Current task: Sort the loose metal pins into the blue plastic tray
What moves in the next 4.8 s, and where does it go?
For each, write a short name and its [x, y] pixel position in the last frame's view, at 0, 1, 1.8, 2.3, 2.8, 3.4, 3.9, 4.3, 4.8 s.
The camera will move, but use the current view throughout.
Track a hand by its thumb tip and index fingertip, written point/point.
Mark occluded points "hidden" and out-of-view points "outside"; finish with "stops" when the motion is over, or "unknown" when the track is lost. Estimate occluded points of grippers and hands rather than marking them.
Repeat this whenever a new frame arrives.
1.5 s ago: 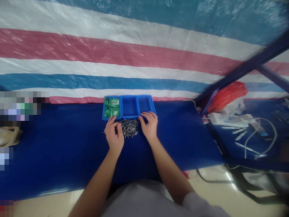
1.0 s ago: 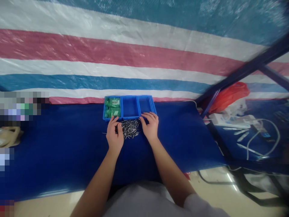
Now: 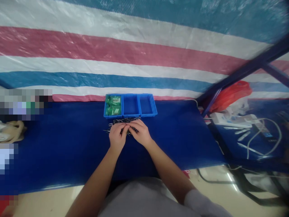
right hand: [129, 128]/[126, 125] [130, 125]/[129, 124] stops

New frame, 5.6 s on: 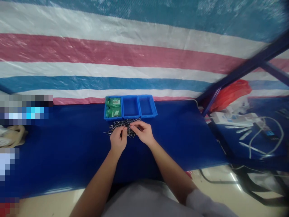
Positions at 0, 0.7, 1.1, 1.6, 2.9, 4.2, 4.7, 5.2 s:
right hand: [131, 127]/[130, 125] [130, 127]/[130, 125] [130, 127]/[130, 126] [130, 128]/[129, 126] [131, 126]/[130, 125] [131, 126]/[130, 130] [130, 128]/[129, 128] [133, 123]/[133, 132]

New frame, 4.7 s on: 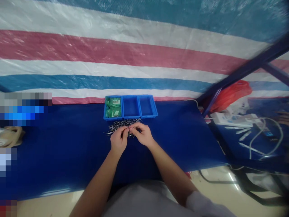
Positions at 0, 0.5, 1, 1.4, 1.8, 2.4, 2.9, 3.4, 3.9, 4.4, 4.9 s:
thin metal pin: [129, 127] [131, 128] [131, 125] [134, 124] [133, 105] hidden hidden hidden hidden hidden hidden
right hand: [130, 129]/[129, 129] [134, 124]/[134, 133] [134, 123]/[134, 125] [135, 123]/[135, 123] [132, 127]/[129, 123] [132, 128]/[126, 129] [131, 129]/[132, 123] [131, 127]/[132, 123] [131, 128]/[132, 124] stops

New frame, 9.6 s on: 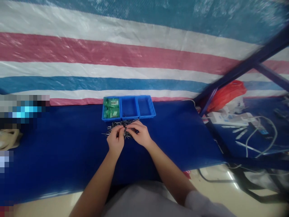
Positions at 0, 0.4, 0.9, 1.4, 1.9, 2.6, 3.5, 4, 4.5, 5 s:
right hand: [127, 129]/[125, 128] [128, 128]/[127, 128] [128, 129]/[125, 126] [128, 129]/[125, 127] [128, 129]/[125, 128] [129, 127]/[129, 126] [129, 126]/[130, 125] [129, 127]/[130, 125] [130, 126]/[131, 124] [131, 125]/[131, 124]

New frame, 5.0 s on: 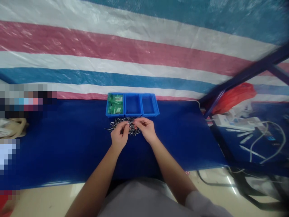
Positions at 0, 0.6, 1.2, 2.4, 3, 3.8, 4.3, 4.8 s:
thin metal pin: [131, 122] [131, 121] [131, 123] [132, 123] [134, 106] [133, 104] stops
right hand: [134, 122]/[134, 121] [133, 123]/[134, 121] [131, 126]/[131, 124] [134, 123]/[134, 122] [137, 121]/[140, 109] [133, 126]/[126, 126] [133, 127]/[126, 126] [133, 126]/[128, 124]

